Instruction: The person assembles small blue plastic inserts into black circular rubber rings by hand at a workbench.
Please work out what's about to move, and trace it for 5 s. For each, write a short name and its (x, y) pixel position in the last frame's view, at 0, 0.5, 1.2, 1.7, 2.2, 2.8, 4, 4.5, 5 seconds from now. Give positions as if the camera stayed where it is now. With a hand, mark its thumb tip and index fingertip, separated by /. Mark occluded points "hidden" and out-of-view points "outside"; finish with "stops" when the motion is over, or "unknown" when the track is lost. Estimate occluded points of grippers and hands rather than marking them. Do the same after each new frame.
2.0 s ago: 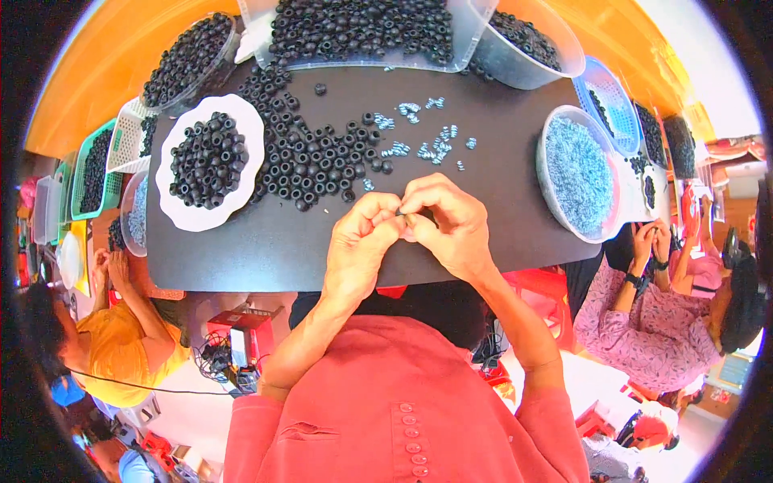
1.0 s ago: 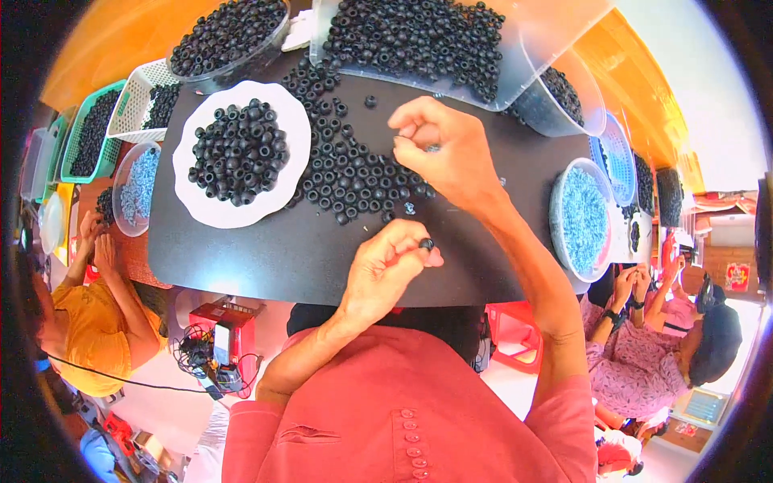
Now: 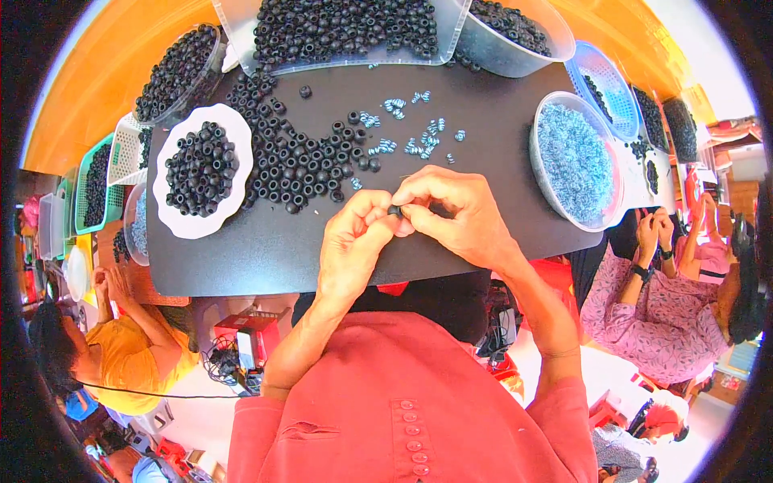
black rubber ring: (395, 211) (393, 203) (402, 194) hidden hidden hidden hidden hidden hidden
black rubber ring: hidden hidden hidden hidden (342, 126) (376, 211) (370, 205) (380, 209) (379, 208)
left hand: (393, 217)/(397, 209) (383, 210)/(397, 196) (382, 207)/(393, 195) (379, 218)/(391, 211) (385, 221)/(396, 215) (378, 219)/(376, 200) (368, 213)/(372, 202) (378, 218)/(385, 210) (378, 216)/(381, 207)
right hand: (411, 211)/(402, 202) (399, 215)/(393, 188) (408, 199)/(400, 178) (428, 61)/(420, 43) (350, 129)/(341, 120) (389, 211)/(383, 207) (381, 207)/(379, 202) (331, 136)/(325, 125) (334, 139)/(329, 127)

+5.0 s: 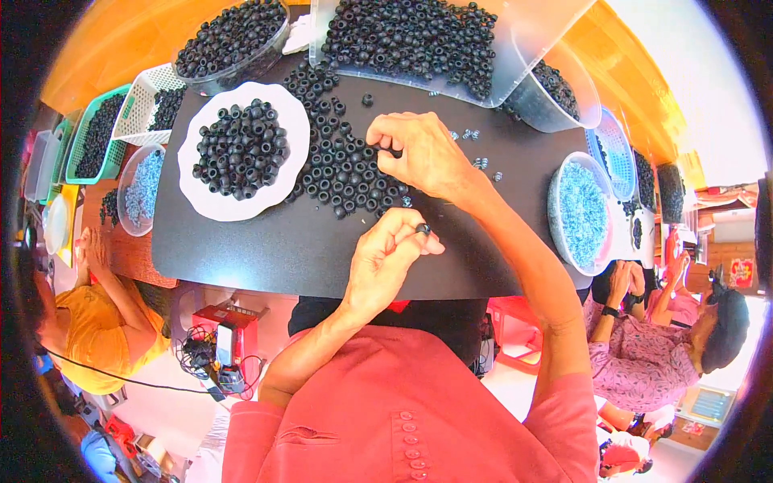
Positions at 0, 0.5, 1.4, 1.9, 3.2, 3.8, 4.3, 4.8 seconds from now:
black rubber ring: (423, 228) (418, 225) (416, 224) (415, 223) (562, 109) hidden hidden hidden
black rubber ring: hidden hidden hidden hidden hidden hidden (425, 195) (436, 227)
left hand: (420, 235)/(425, 228) (417, 231)/(422, 225) (412, 230)/(417, 220) (409, 231)/(413, 218) (409, 225)/(421, 222) (422, 238)/(429, 235) (405, 224)/(414, 218) (423, 229)/(433, 215)
right hand: (384, 153)/(382, 141) (394, 140)/(387, 128) (431, 226)/(425, 217) (424, 235)/(422, 211) (555, 119)/(559, 104) (421, 144)/(413, 132) (431, 206)/(424, 172) (444, 234)/(449, 209)

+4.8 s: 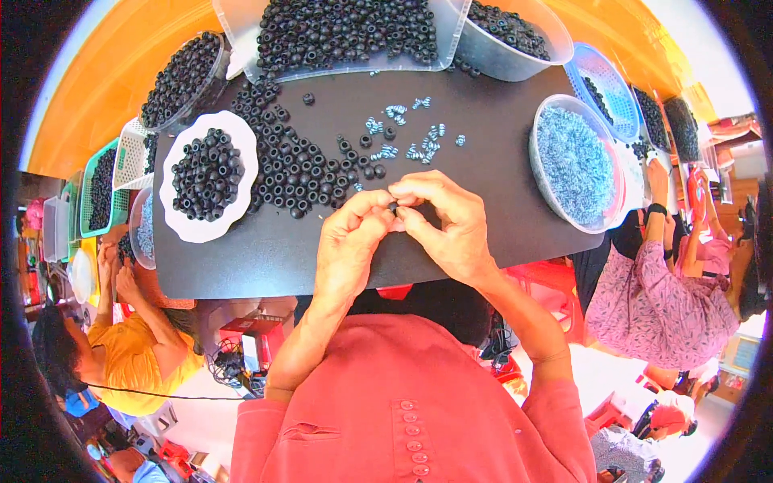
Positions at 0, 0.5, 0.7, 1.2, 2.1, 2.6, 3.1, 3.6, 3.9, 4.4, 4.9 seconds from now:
small blue plastic insert: hidden hidden hidden hidden hidden hidden (381, 133) (384, 163) (391, 204) hidden hidden
left hand: (382, 213)/(391, 196) (378, 215)/(389, 205) (377, 215)/(388, 209) (387, 223)/(394, 213) (387, 222)/(394, 211) (389, 223)/(394, 214) (390, 223)/(395, 214) (380, 217)/(386, 208) (380, 215)/(385, 206) (377, 216)/(380, 201) (384, 223)/(392, 212)
right hand: (404, 214)/(397, 187) (426, 150)/(417, 139) (409, 155)/(398, 146) (410, 149)/(402, 139) (401, 133)/(395, 124) (398, 141)/(389, 134) (394, 138)/(386, 125) (397, 166)/(395, 158) (403, 203)/(402, 198) (391, 214)/(393, 208) (346, 133)/(347, 121)

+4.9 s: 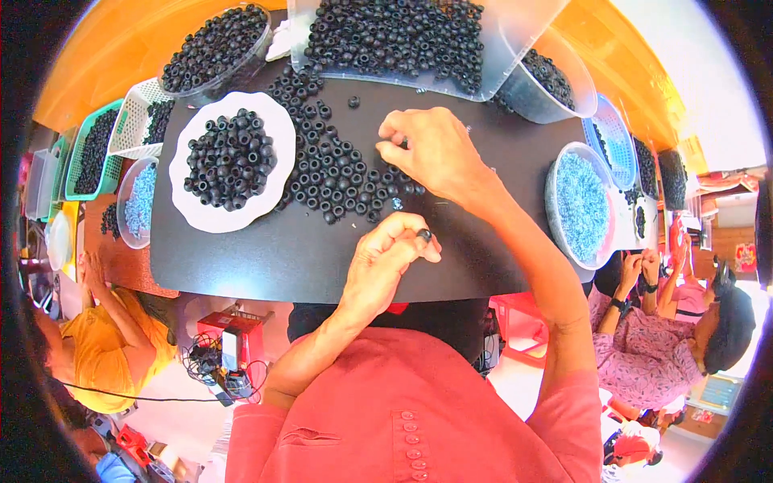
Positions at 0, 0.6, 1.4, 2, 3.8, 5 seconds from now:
black rubber ring: (424, 235) (409, 223) (416, 227) (420, 227) hidden hidden
left hand: (415, 240)/(425, 231) (401, 226)/(410, 215) (410, 232)/(421, 220) (409, 232)/(420, 220) (402, 227)/(420, 224) (419, 235)/(433, 231)
right hand: (388, 145)/(390, 132) (426, 224)/(426, 216) (428, 228)/(424, 220) (428, 236)/(420, 216) (461, 174)/(456, 161) (409, 138)/(404, 128)

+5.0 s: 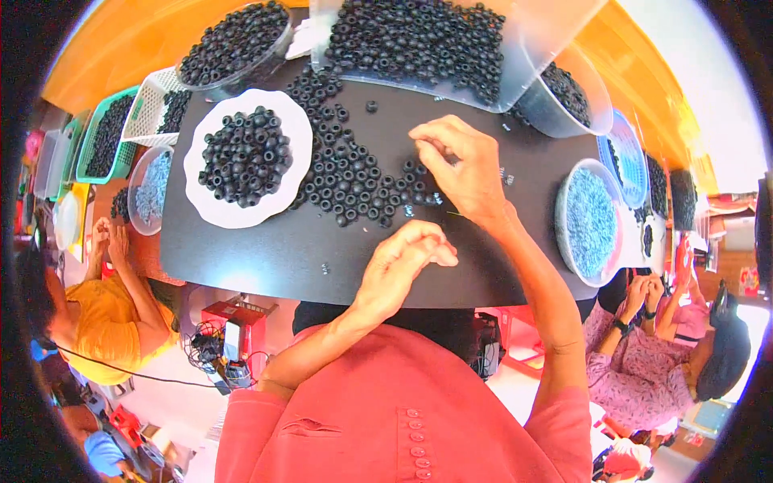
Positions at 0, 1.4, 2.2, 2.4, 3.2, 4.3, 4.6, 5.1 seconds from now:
black rubber ring: hidden (415, 238) (400, 243) (401, 244) (331, 248) (413, 244) (413, 241) (415, 249)
small blue plastic insert: hidden hidden hidden hidden (441, 220) (418, 244) (418, 242) hidden
left hand: (428, 243)/(442, 240) (388, 264)/(398, 271) (379, 240)/(400, 234) (385, 242)/(403, 234) (326, 253)/(334, 243) (401, 247)/(415, 237) stops
right hand: (424, 147)/(419, 136) (414, 246)/(419, 230) (401, 256)/(404, 232) (403, 254)/(405, 230) (456, 230)/(455, 219) (423, 246)/(421, 240) (424, 244)/(425, 237) (422, 230)/(422, 227)

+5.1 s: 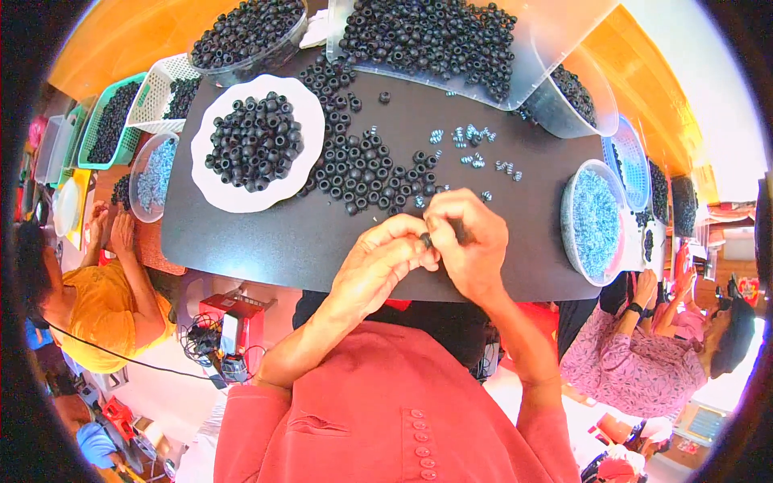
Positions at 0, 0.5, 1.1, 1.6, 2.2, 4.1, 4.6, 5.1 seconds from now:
left hand: (410, 239)/(425, 229) (421, 248)/(430, 245) (420, 246)/(432, 242) (413, 240)/(426, 227) (413, 246)/(427, 232) (426, 240)/(429, 233) (417, 228)/(427, 221) (425, 238)/(428, 234)
right hand: (434, 221)/(434, 218) (388, 98)/(382, 91) (394, 133)/(390, 124) (411, 134)/(400, 127) (425, 146)/(420, 136) (439, 237)/(436, 228) (432, 242)/(435, 217) (438, 237)/(434, 222)

